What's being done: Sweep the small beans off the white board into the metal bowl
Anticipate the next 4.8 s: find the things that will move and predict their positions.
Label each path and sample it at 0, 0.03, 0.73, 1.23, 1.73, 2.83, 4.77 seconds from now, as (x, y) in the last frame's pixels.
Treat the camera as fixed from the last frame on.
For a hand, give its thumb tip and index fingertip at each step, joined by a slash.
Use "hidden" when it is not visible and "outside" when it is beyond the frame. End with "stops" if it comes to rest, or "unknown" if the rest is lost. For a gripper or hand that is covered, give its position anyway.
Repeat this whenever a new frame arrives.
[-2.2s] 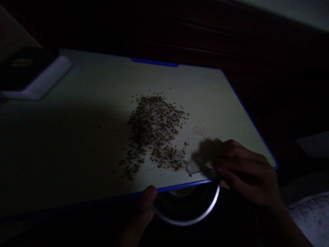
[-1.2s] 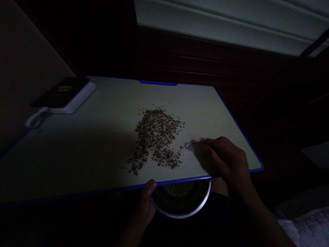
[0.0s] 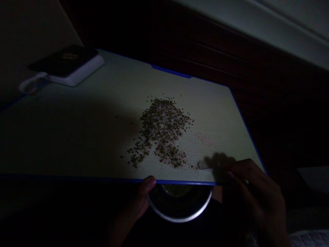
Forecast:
small metal spatula: (212, 166) (212, 165) (212, 164) (214, 177) (212, 163) (210, 181) (204, 166)
left hand: (153, 175)/(150, 162) (153, 175)/(150, 162) (157, 178)/(157, 185) (155, 178)/(163, 179) (156, 176)/(161, 183) (157, 176)/(158, 181) unknown
right hand: (231, 177)/(225, 174) (230, 175)/(224, 173) (232, 170)/(222, 166) (235, 186)/(228, 185) (230, 177)/(225, 171) (234, 196)/(225, 192) (220, 178)/(214, 175)

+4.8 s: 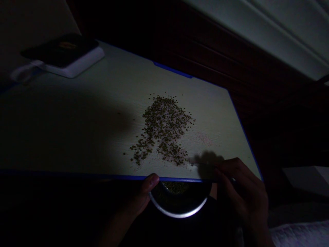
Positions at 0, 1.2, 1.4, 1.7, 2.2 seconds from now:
small metal spatula: (205, 165) (197, 179) (195, 172) (208, 143) (202, 157)
right hand: (220, 176)/(214, 173) (219, 189)/(210, 184) (214, 184)/(208, 179) (224, 155)/(219, 149) (218, 168)/(211, 163)

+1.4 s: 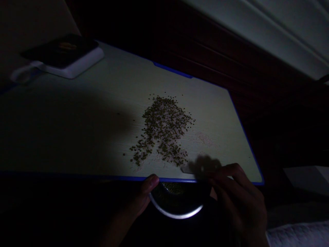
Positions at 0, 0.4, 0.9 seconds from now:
small metal spatula: (196, 173) (209, 144) (203, 157)
right hand: (215, 185)/(209, 180) (225, 155)/(220, 149) (219, 169)/(212, 163)

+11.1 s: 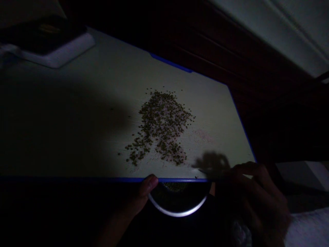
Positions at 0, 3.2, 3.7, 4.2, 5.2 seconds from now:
small metal spatula: (209, 169) (201, 141) (203, 165) (201, 176) (204, 177)
right hand: (237, 185)/(226, 181) (217, 148)/(214, 146) (223, 175)/(219, 176) (223, 186)/(216, 183) (225, 188)/(219, 185)

